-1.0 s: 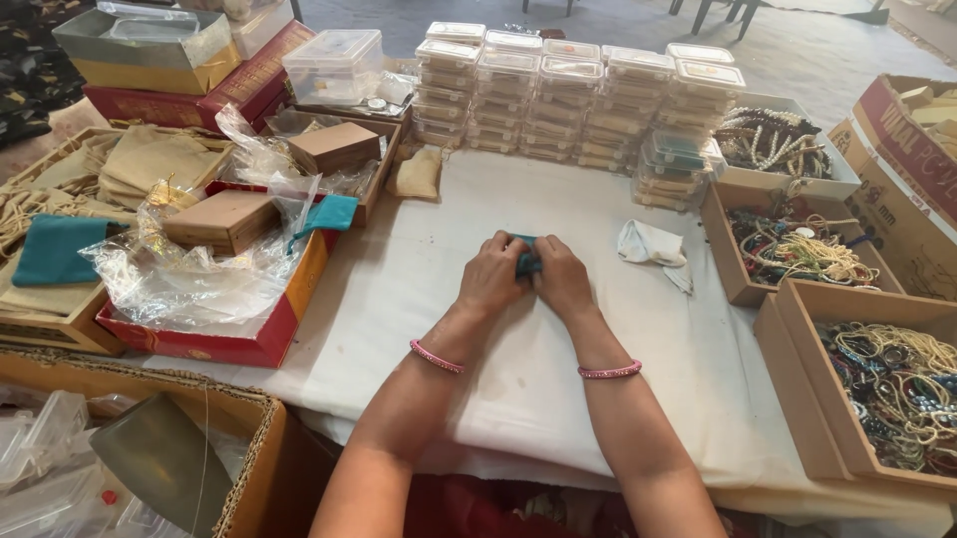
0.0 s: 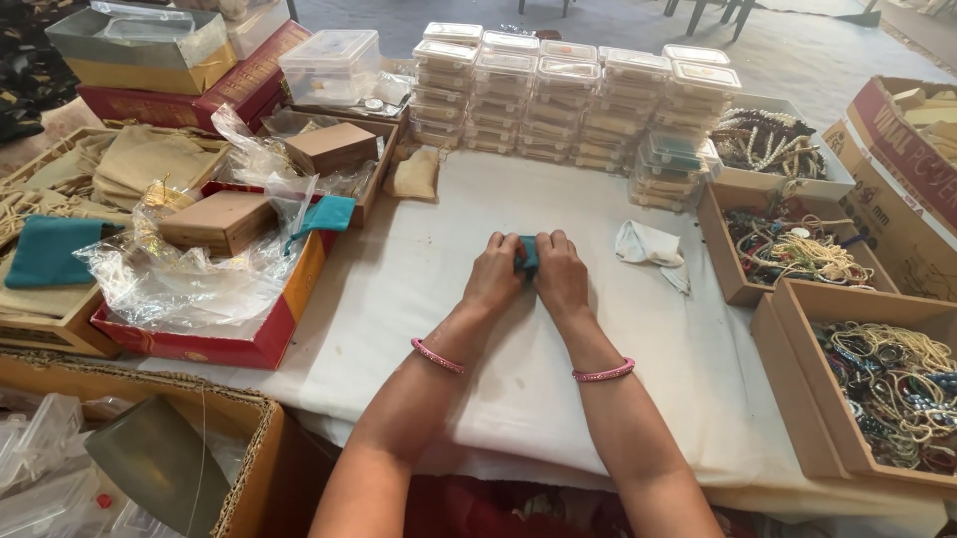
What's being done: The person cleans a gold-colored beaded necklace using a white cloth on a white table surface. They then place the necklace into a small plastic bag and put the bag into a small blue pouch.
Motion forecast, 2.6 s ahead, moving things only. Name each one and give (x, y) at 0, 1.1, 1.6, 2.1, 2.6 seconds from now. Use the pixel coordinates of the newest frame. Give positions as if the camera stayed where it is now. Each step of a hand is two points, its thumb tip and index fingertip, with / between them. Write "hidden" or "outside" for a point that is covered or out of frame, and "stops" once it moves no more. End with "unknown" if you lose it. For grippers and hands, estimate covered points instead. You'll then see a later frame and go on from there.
left hand: (517, 269)/(519, 250) (510, 261)/(505, 242) (513, 269)/(513, 258) (482, 271)/(495, 267) (511, 275)/(515, 264)
right hand: (542, 265)/(540, 243) (531, 264)/(530, 246) (540, 281)/(528, 248) (551, 273)/(541, 264) (541, 273)/(539, 264)

